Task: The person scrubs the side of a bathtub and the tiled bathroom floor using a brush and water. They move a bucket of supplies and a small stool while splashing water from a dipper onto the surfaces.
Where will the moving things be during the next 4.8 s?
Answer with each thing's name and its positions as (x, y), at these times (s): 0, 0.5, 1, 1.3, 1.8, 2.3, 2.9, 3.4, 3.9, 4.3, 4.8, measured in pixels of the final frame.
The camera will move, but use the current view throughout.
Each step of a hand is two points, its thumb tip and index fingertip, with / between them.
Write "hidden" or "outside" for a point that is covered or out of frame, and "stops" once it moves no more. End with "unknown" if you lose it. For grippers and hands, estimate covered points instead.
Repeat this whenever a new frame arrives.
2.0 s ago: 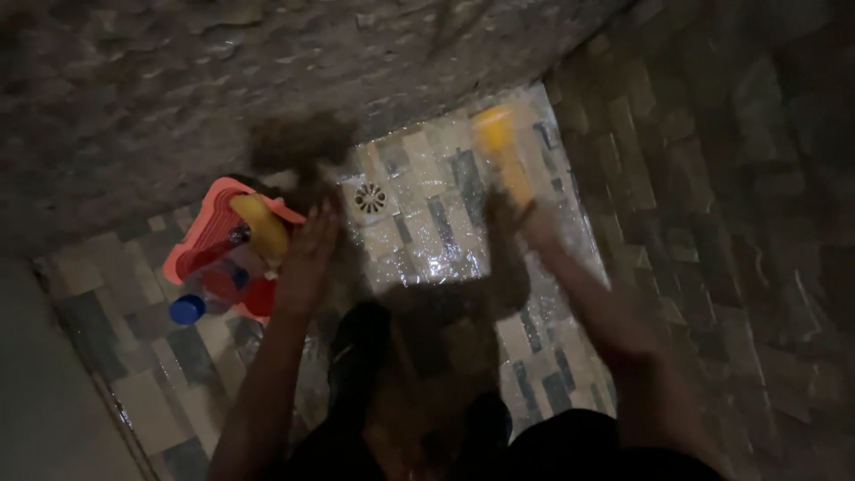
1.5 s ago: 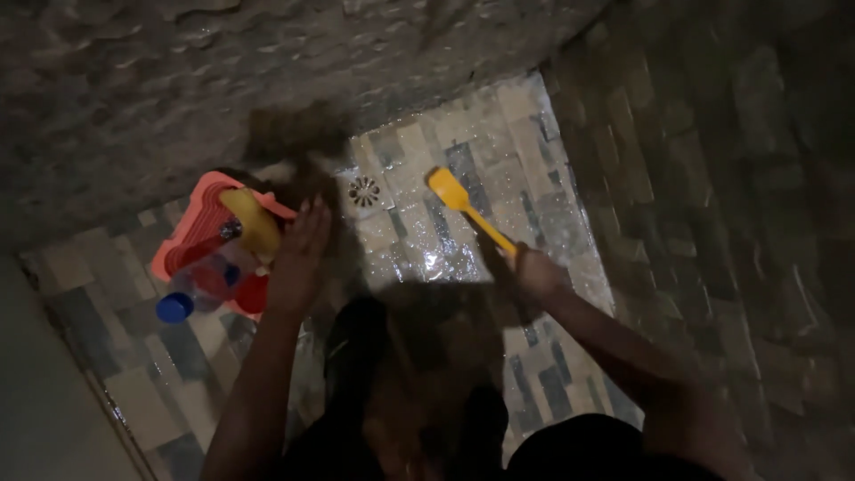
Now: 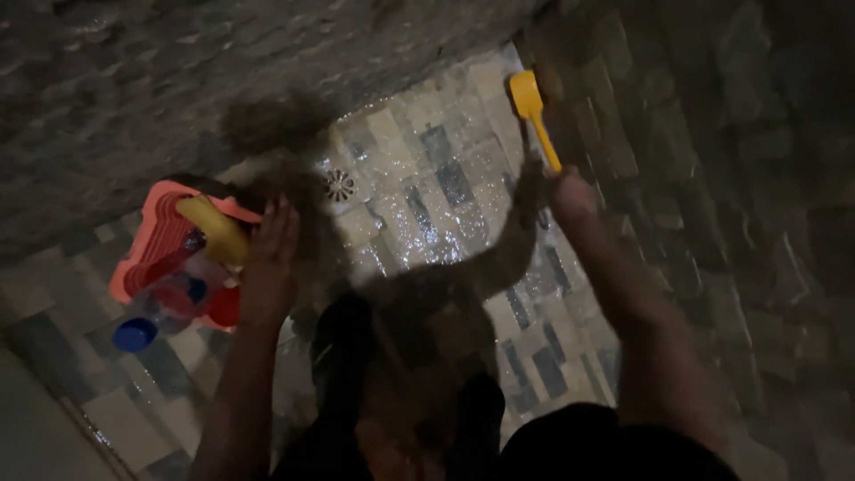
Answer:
yellow long-handled scrub brush: (541, 131) (523, 95) (511, 127) (375, 208) (429, 155) (413, 107) (364, 124) (488, 114) (489, 121) (487, 99) (416, 108)
left hand: (278, 257)/(296, 208) (285, 259)/(303, 211) (294, 249)/(297, 203) (365, 244)/(344, 218) (355, 242)/(354, 222) (236, 230)/(255, 220) (231, 231)/(251, 230) (224, 232)/(245, 227) (343, 244)/(349, 212) (367, 270)/(355, 226) (339, 255)/(336, 210)
right hand: (557, 180)/(562, 183) (509, 138)/(524, 148) (502, 172)/(512, 183) (407, 239)/(404, 214) (474, 196)/(470, 177) (448, 119)/(476, 109) (396, 143)/(413, 139) (511, 133)/(513, 158) (496, 124)/(482, 123) (473, 101)/(468, 99) (402, 126)/(394, 127)

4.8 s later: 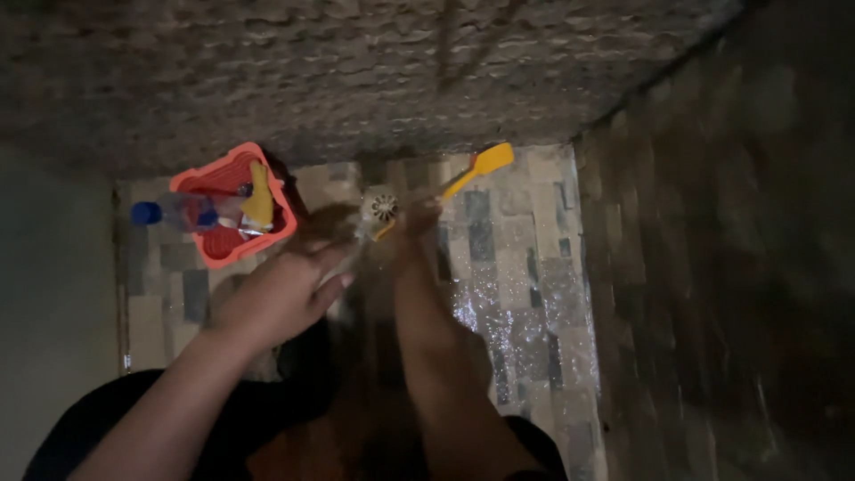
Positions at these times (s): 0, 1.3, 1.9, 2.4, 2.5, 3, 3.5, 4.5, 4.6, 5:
yellow long-handled scrub brush: (457, 186) (466, 185) (529, 184) (531, 189) (484, 200) (447, 202) (412, 215) (468, 255) (485, 234) (516, 253)
left hand: (347, 282)/(356, 243) (351, 293)/(367, 252) (344, 292)/(362, 251) (352, 288)/(363, 244) (359, 286)/(375, 244) (344, 292)/(360, 247) (327, 303)/(346, 253) (405, 269)/(407, 245) (412, 290)/(415, 265) (411, 286)/(415, 269)
right hand: (441, 198)/(433, 197) (454, 191)/(450, 188) (517, 190)/(514, 185) (516, 198)/(513, 193) (471, 209)/(469, 204) (437, 234)/(436, 227) (398, 240)/(396, 237) (489, 282)/(499, 284) (502, 260)/(511, 262) (538, 273)/(545, 272)

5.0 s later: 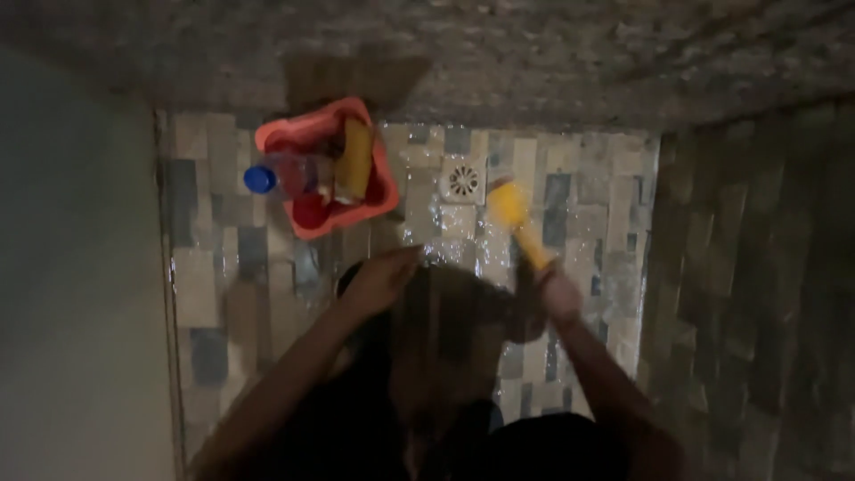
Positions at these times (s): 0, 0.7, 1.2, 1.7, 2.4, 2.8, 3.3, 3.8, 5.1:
yellow long-handled scrub brush: (526, 238) (529, 254) (520, 268) (520, 271) (449, 277) (450, 264) (457, 250) (448, 233) (477, 248)
left hand: (414, 267)/(421, 248) (412, 268)/(422, 245) (413, 272)/(424, 249) (400, 288)/(419, 258) (402, 277)/(415, 251) (392, 280)/(406, 253) (382, 264)/(384, 234) (388, 285)/(392, 256) (377, 291)/(384, 260)
right hand: (547, 264)/(552, 263) (536, 285)/(547, 286) (530, 297)/(538, 298) (545, 281)/(552, 281) (477, 293)/(490, 292) (473, 277)/(486, 265) (456, 280)/(469, 286) (438, 262)/(454, 261) (467, 278)/(479, 284)

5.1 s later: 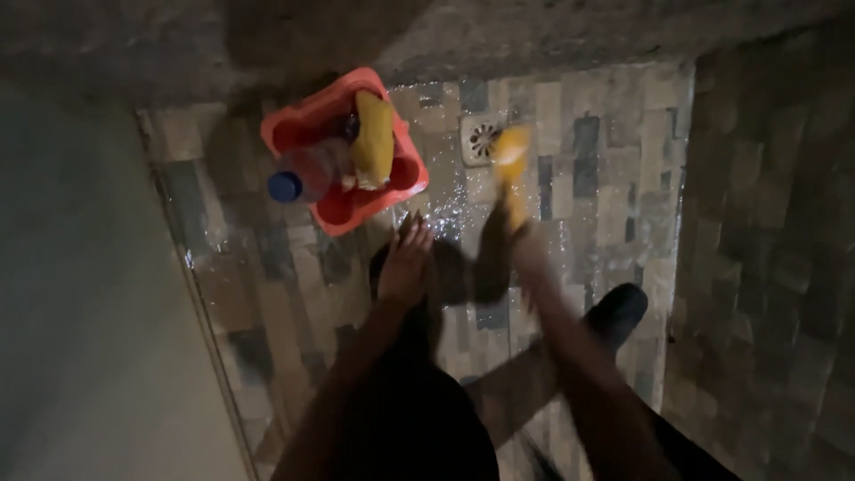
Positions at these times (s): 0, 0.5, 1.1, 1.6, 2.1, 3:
yellow long-handled scrub brush: (514, 196) (484, 231) (494, 281) (505, 274) (494, 262) (537, 276)
right hand: (508, 230)/(518, 233) (482, 267)/(492, 264) (494, 304)/(506, 305) (501, 302)/(510, 299) (496, 281)/(506, 284) (527, 301)/(538, 303)

